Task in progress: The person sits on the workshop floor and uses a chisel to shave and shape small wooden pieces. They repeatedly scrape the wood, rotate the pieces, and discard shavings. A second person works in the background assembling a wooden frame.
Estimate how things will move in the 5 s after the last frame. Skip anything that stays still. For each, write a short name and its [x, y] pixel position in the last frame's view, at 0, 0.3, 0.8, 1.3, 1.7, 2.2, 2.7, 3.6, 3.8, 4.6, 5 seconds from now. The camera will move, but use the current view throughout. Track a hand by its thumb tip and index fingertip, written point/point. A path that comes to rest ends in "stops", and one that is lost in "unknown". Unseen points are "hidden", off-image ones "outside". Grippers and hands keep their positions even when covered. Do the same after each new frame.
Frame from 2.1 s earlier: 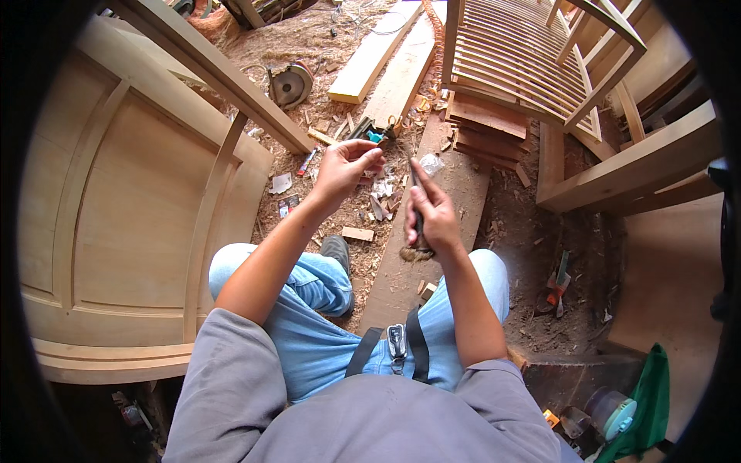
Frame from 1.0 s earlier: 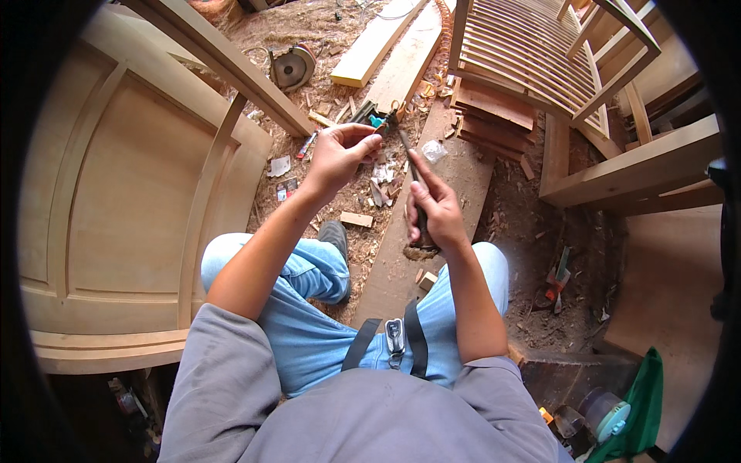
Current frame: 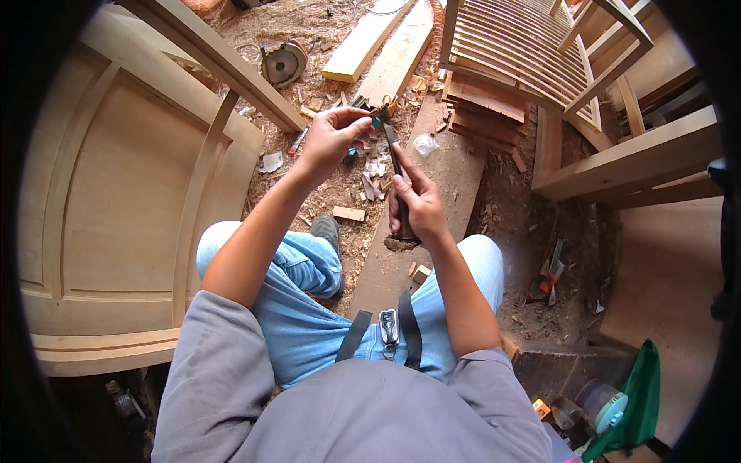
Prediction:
chisel with frayed wooden handle: [398, 185] [393, 187] [417, 185] [396, 188] [474, 178] [388, 190] [417, 177] [375, 199] [466, 173] [410, 198] [421, 180]
small wooden peg: [373, 113] [373, 123] [368, 117] [374, 126] [376, 139] [367, 130] [364, 134] [358, 141] [378, 150] [374, 136] [373, 130]
left hand: [367, 121]/[372, 118] [370, 130]/[373, 129] [364, 124]/[367, 124] [371, 135]/[372, 134] [376, 153]/[376, 149] [363, 139]/[363, 130] [364, 159]/[366, 156] [357, 153]/[356, 148] [369, 156]/[370, 152] [381, 167]/[381, 165] [365, 136]/[370, 136]
right hand: [396, 180]/[395, 147] [388, 184]/[388, 152] [421, 170]/[420, 142] [391, 185]/[386, 155] [483, 156]/[492, 139] [383, 183]/[379, 155] [439, 150]/[424, 145] [384, 171]/[379, 158] [471, 155]/[481, 146] [431, 157]/[423, 144] [422, 170]/[423, 141]

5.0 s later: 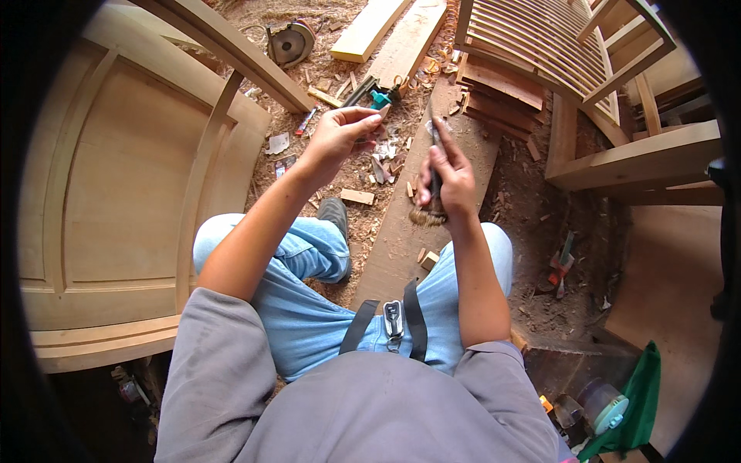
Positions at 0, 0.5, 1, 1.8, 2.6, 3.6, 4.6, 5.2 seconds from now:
chisel with frayed wooden handle: [434, 166] [415, 170] [404, 179] [423, 170] [411, 180] [447, 174] [404, 173] [472, 163]
small wooden peg: [383, 111] [393, 138] [378, 114] [384, 112] [389, 115] [382, 111] [390, 111] [385, 105]
left hand: [375, 118]/[380, 117] [387, 140]/[388, 138] [374, 123]/[377, 122] [385, 120]/[387, 114] [384, 119]/[391, 125] [381, 115]/[382, 122] [385, 117]/[380, 117] [385, 109]/[384, 115]
right hand: [436, 155]/[437, 125] [408, 161]/[409, 131] [400, 174]/[392, 143] [420, 163]/[423, 132] [405, 176]/[401, 142] [446, 154]/[452, 127] [405, 157]/[405, 134] [475, 149]/[482, 131]

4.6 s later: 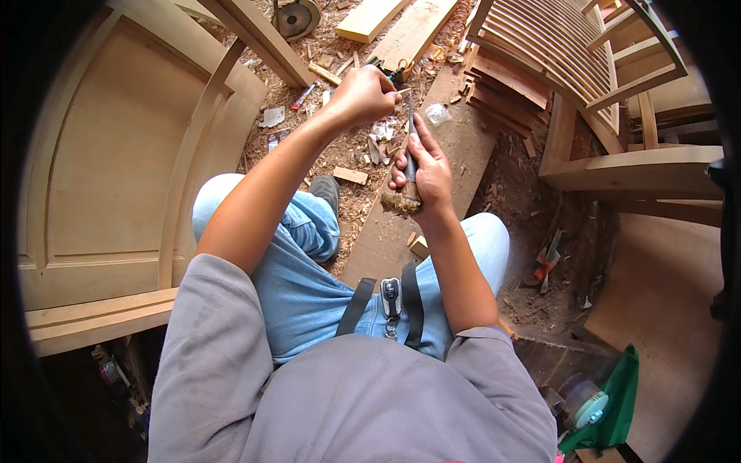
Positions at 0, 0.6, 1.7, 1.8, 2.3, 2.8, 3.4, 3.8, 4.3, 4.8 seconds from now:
chisel with frayed wooden handle: [410, 154] [475, 152] [391, 153] [431, 142] [430, 148] [431, 148] [417, 153] [416, 155] [517, 138] [406, 153]
small wooden peg: [402, 91] [398, 85] [391, 93] [410, 127] [399, 79] [399, 84] [407, 85] [408, 82] [407, 129] [384, 79]
left hand: [396, 97]/[390, 97] [397, 89]/[394, 95] [392, 107]/[388, 108] [402, 125]/[396, 129] [394, 84]/[395, 87] [405, 93]/[401, 83] [404, 88]/[407, 86] [405, 87]/[405, 85] [402, 122]/[399, 121] [378, 77]/[381, 82]
right hand: [413, 138]/[414, 115] [479, 138]/[487, 122] [399, 131]/[398, 113] [448, 125]/[452, 115] [430, 135]/[436, 111] [419, 142]/[435, 111] [409, 152]/[418, 117] [413, 147]/[415, 116] [527, 121]/[534, 109] [405, 144]/[403, 114]

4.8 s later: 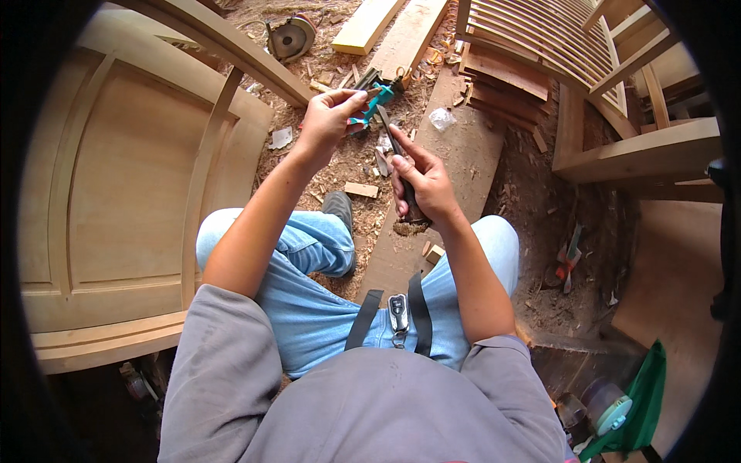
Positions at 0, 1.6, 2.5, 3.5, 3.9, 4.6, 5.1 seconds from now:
chisel with frayed wooden handle: [401, 167] [403, 170] [406, 164] [431, 156] [421, 159] [405, 171] [465, 146]
small wooden peg: [370, 94] [381, 107] [376, 97] [380, 105] [382, 99] [376, 104] [393, 129]
left hand: [363, 93]/[368, 97] [377, 115]/[376, 113] [371, 102]/[373, 103] [375, 112]/[377, 112] [375, 102]/[387, 112] [374, 113]/[378, 117] [387, 133]/[386, 134]
right hand: [397, 157]/[393, 127] [399, 162]/[397, 134] [400, 160]/[398, 127] [429, 144]/[434, 119] [415, 155]/[417, 122] [397, 165]/[393, 132] [477, 120]/[491, 97]

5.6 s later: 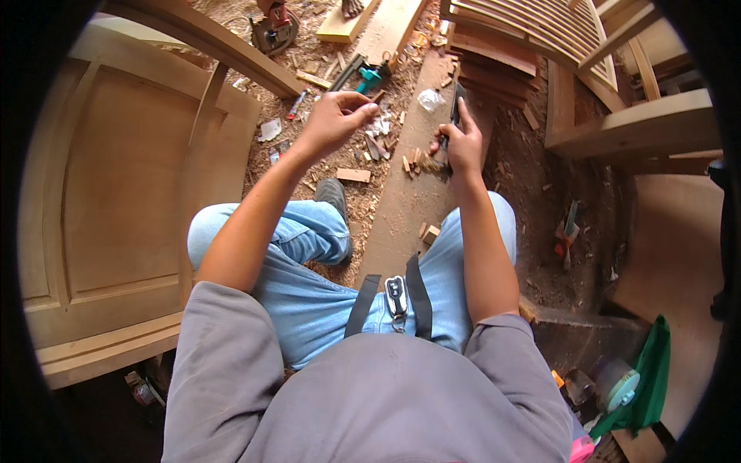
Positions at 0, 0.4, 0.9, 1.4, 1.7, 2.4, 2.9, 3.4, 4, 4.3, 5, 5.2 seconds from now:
chisel with frayed wooden handle: [450, 126] [471, 132] [470, 129] [508, 194] [512, 222] [482, 154] [430, 158] [433, 161] [420, 163] [413, 166] [398, 175] [393, 177]
small wooden peg: [375, 100] [360, 105] [353, 62] [394, 138] [411, 164] [401, 176] [391, 189] [397, 192] [391, 186] [387, 194] stops
left hand: [375, 108]/[373, 110] [358, 111]/[352, 106] [347, 68]/[340, 61] [389, 140]/[384, 138] [403, 168]/[401, 166] [396, 179]/[394, 180] [387, 190]/[386, 189] [393, 192]/[390, 190] [392, 190]/[389, 187] [386, 195]/[385, 191] stops
right hand: [441, 125]/[458, 100] [485, 119]/[477, 105] [485, 125]/[476, 110] [525, 202]/[517, 158] [510, 240]/[524, 196] [465, 164]/[472, 154] [430, 151]/[430, 145] [456, 143]/[435, 147] [422, 153]/[418, 152] [413, 156]/[408, 166] [413, 161]/[404, 174] [398, 162]/[394, 167]

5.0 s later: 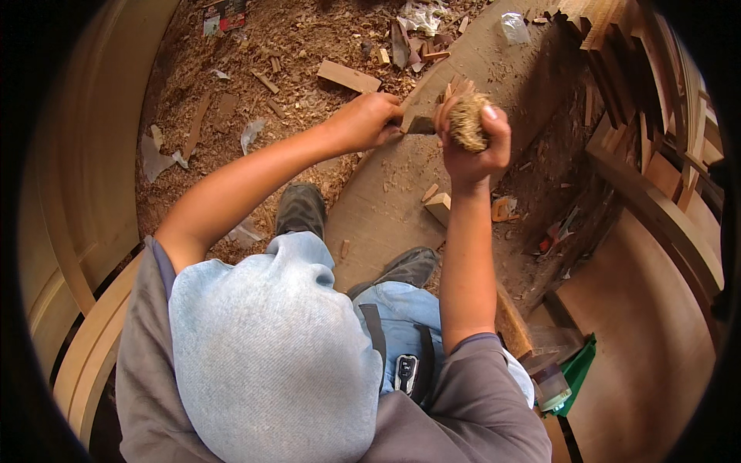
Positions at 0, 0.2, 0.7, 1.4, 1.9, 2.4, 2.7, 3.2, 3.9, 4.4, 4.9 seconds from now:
chisel with frayed wooden handle: [446, 123] [437, 122] [435, 123] [441, 124] [422, 128] [427, 120] [429, 117] [435, 121] [422, 121] [424, 121] [429, 122]
right hand: [484, 117]/[455, 125] [460, 106]/[444, 105] [469, 111]/[440, 119] [472, 116]/[455, 103] [457, 109]/[430, 120] [465, 105]/[440, 113] [469, 103]/[445, 110] [452, 104]/[435, 105] [453, 107]/[433, 109] [459, 108]/[439, 110] [461, 104]/[440, 113]

